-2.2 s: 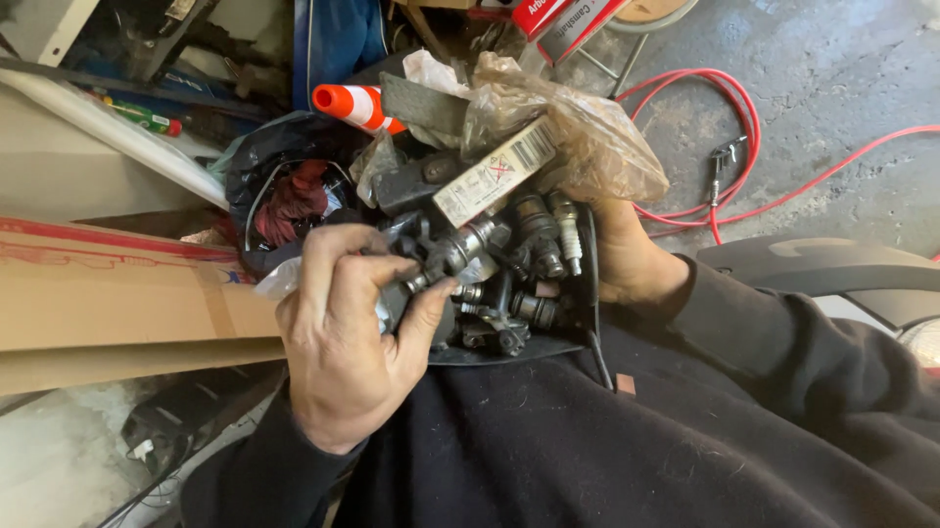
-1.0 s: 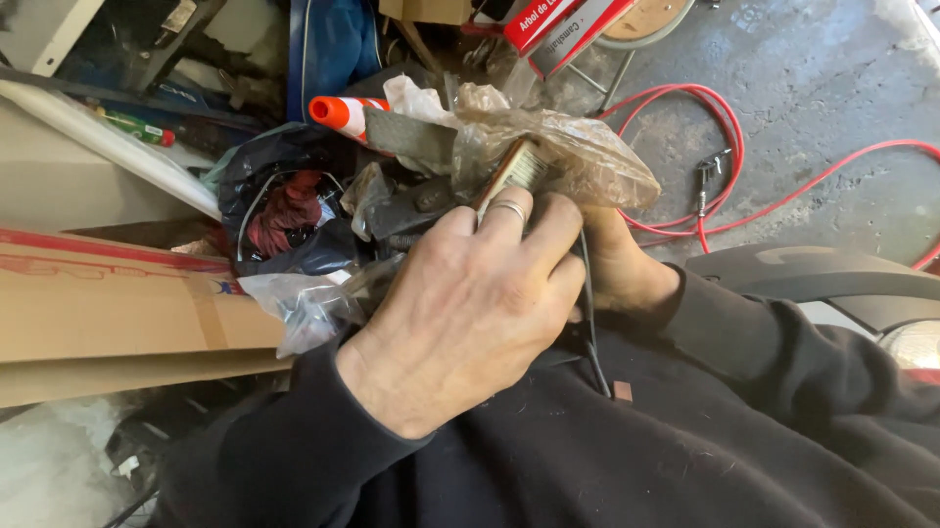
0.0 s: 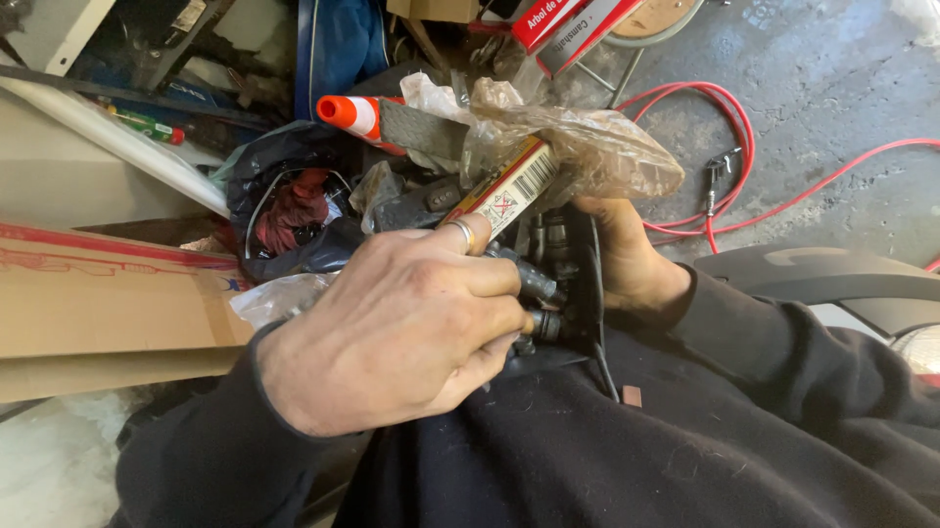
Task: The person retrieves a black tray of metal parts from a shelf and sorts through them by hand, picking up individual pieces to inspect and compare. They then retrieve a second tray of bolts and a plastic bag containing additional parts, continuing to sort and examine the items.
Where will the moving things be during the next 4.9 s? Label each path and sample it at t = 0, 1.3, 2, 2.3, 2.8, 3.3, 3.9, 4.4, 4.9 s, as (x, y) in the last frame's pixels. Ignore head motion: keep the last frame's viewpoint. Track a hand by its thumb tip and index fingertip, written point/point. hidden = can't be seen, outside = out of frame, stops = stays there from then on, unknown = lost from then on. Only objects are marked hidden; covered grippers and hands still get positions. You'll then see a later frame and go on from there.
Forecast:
black parts tray: (507, 276) (497, 266) (490, 262) (486, 264) (490, 266) (490, 264) (494, 273) (494, 270) (501, 268)
long dark bolt: hidden hidden hidden hidden hidden hidden (387, 267) (398, 254) (412, 276)
metal fuel injector: (526, 279) (498, 262) (490, 261) (478, 262) (483, 260) hidden hidden hidden hidden
crumpled brownish plastic bag: (585, 150) (572, 156) (556, 160) (554, 160) (567, 158) (573, 149) (580, 150) (580, 142) (583, 138)
clear plastic bag of parts: (279, 299) (287, 314) (296, 316) (296, 312) (296, 311) (309, 303) hidden hidden (273, 300)
yellow and white spark plug box: (504, 191) (490, 201) (482, 209) (477, 207) (484, 203) (495, 199) (506, 196) (510, 189) (518, 189)
left hand: (508, 353)/(525, 327) (535, 373)/(542, 307) (541, 364)/(534, 320) (510, 333)/(502, 324) (512, 331)/(502, 321) (583, 347)/(576, 278) (398, 297)/(382, 232) (369, 252)/(339, 201) (392, 257)/(376, 215)
right hand: (588, 193)/(510, 197) (576, 201)/(514, 194) (568, 203)/(500, 221) (562, 203)/(499, 217) (571, 201)/(502, 209) (577, 194)/(520, 202) (576, 195)/(521, 188) (584, 184)/(509, 185) (586, 185)/(510, 189)

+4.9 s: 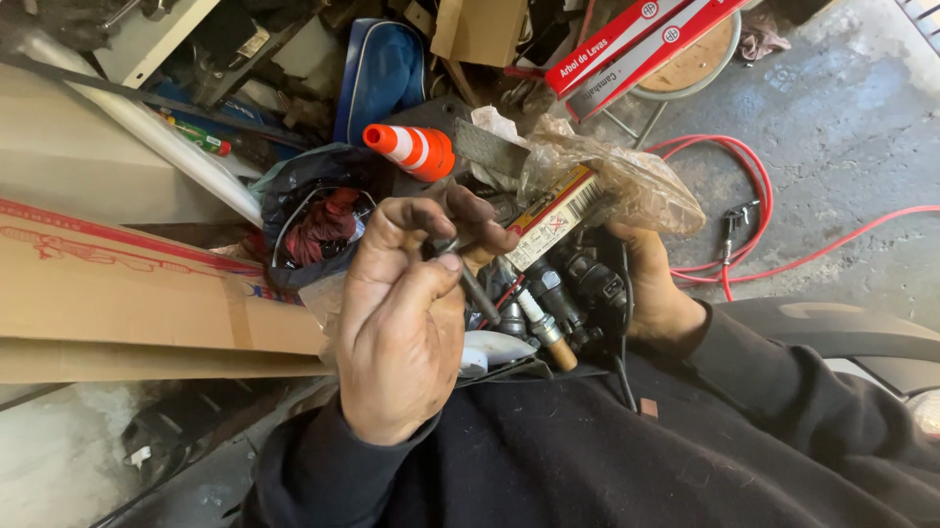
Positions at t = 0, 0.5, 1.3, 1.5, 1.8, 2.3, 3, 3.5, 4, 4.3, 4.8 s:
black parts tray: (532, 290) (538, 281) (528, 284) (534, 284) (569, 276) (600, 264) (615, 229) (469, 179) (458, 117) (399, 129) (284, 113)
crumpled brownish plastic bag: (617, 179) (617, 177) (604, 185) (615, 186) (643, 175) (668, 148) (689, 116) (507, 64) outside outside outside
clear plastic bag of parts: (323, 301) (366, 307) (335, 311) (347, 310) (384, 304) (447, 269) (481, 219) (377, 199) (364, 174) (310, 204) (200, 180)
yellow and white spark plug box: (554, 220) (550, 210) (549, 211) (549, 212) (585, 194) (607, 197) (637, 157) (480, 117) (465, 51) (397, 56) (275, 49)
left hand: (452, 266)/(448, 227) (602, 305)/(610, 271) (559, 270)/(537, 237) (569, 284)/(546, 248) (583, 320)/(577, 254) (498, 361)/(513, 342) (441, 384)/(401, 371) (423, 262)/(433, 201) (423, 213)/(411, 171) (378, 227)/(360, 188) (270, 210)/(260, 177)
right hand: (618, 221)/(545, 220) (621, 217)/(551, 237) (605, 223)/(544, 216) (613, 225)/(556, 223) (648, 212)/(594, 194) (680, 187)/(633, 150) (707, 200)/(667, 160) unknown

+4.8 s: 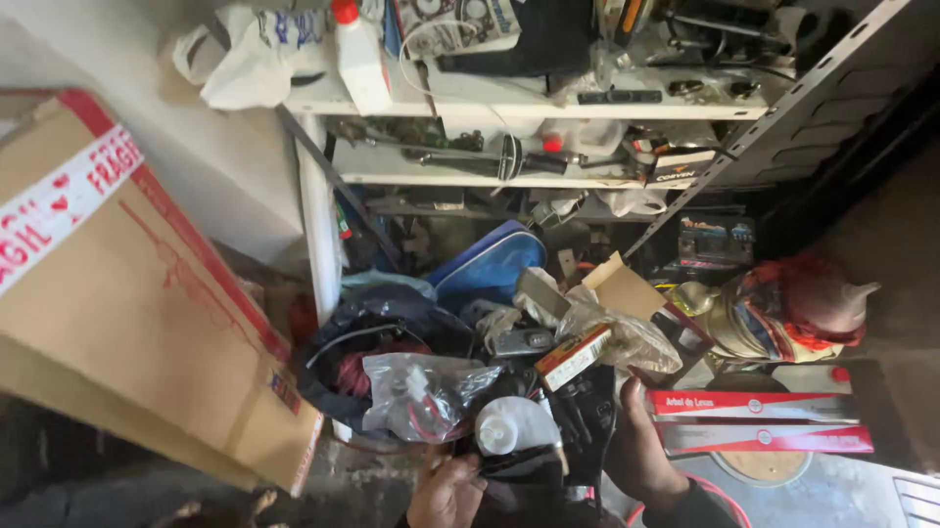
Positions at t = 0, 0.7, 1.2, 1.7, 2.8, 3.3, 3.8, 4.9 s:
black parts tray: (543, 403) (447, 314) (439, 323) (453, 326) outside outside outside outside
orange and white traffic cone: (525, 383) (525, 383) (536, 393) (546, 402) (510, 362) stops
crumpled brownish plastic bag: (617, 334) (508, 263) (483, 279) (491, 276) (689, 486) (758, 510) (707, 526) outside
clear plastic bag of parts: (423, 393) (356, 307) (360, 329) (384, 340) outside outside outside hidden
yellow and white spark plug box: (573, 356) (473, 280) (454, 300) (470, 299) (614, 520) outside outside hidden
left hand: (467, 465)/(465, 413) (393, 356)/(395, 331) (397, 355)/(404, 340) (419, 362)/(421, 347) outside outside outside outside
right hand: (637, 382)/(569, 371) (580, 404)/(572, 399) unknown

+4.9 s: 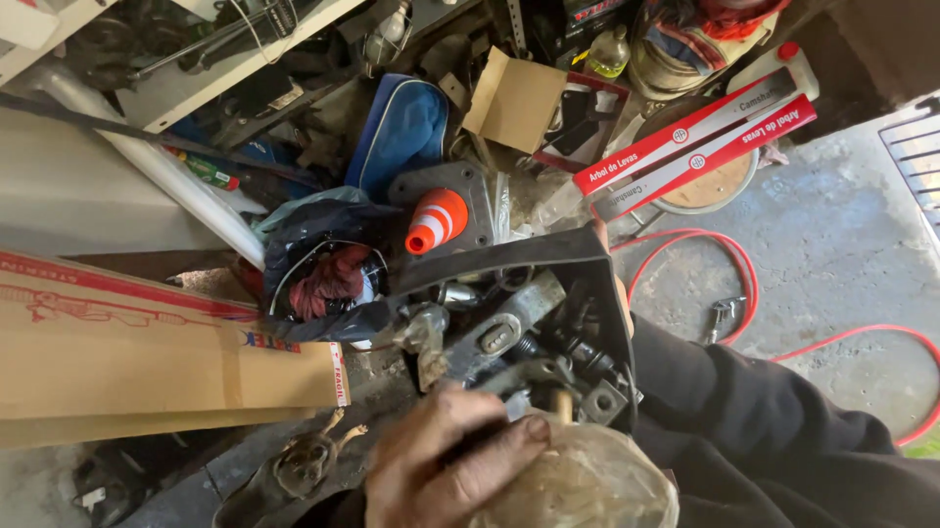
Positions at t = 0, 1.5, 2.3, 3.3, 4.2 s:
black parts tray: (521, 337) (560, 343) (577, 349) (542, 341) (540, 344)
crumpled brownish plastic bag: (580, 477) (586, 493) hidden (608, 465) (621, 474)
left hand: (538, 477)/(542, 436) (529, 423)/(526, 396) (542, 527)/(553, 493) (579, 454)/(594, 345) (614, 461)/(611, 383)
right hand: (589, 231)/(539, 247) (589, 334)/(566, 312) (559, 294)/(537, 264) (568, 292)/(540, 261) (602, 280)/(557, 267)

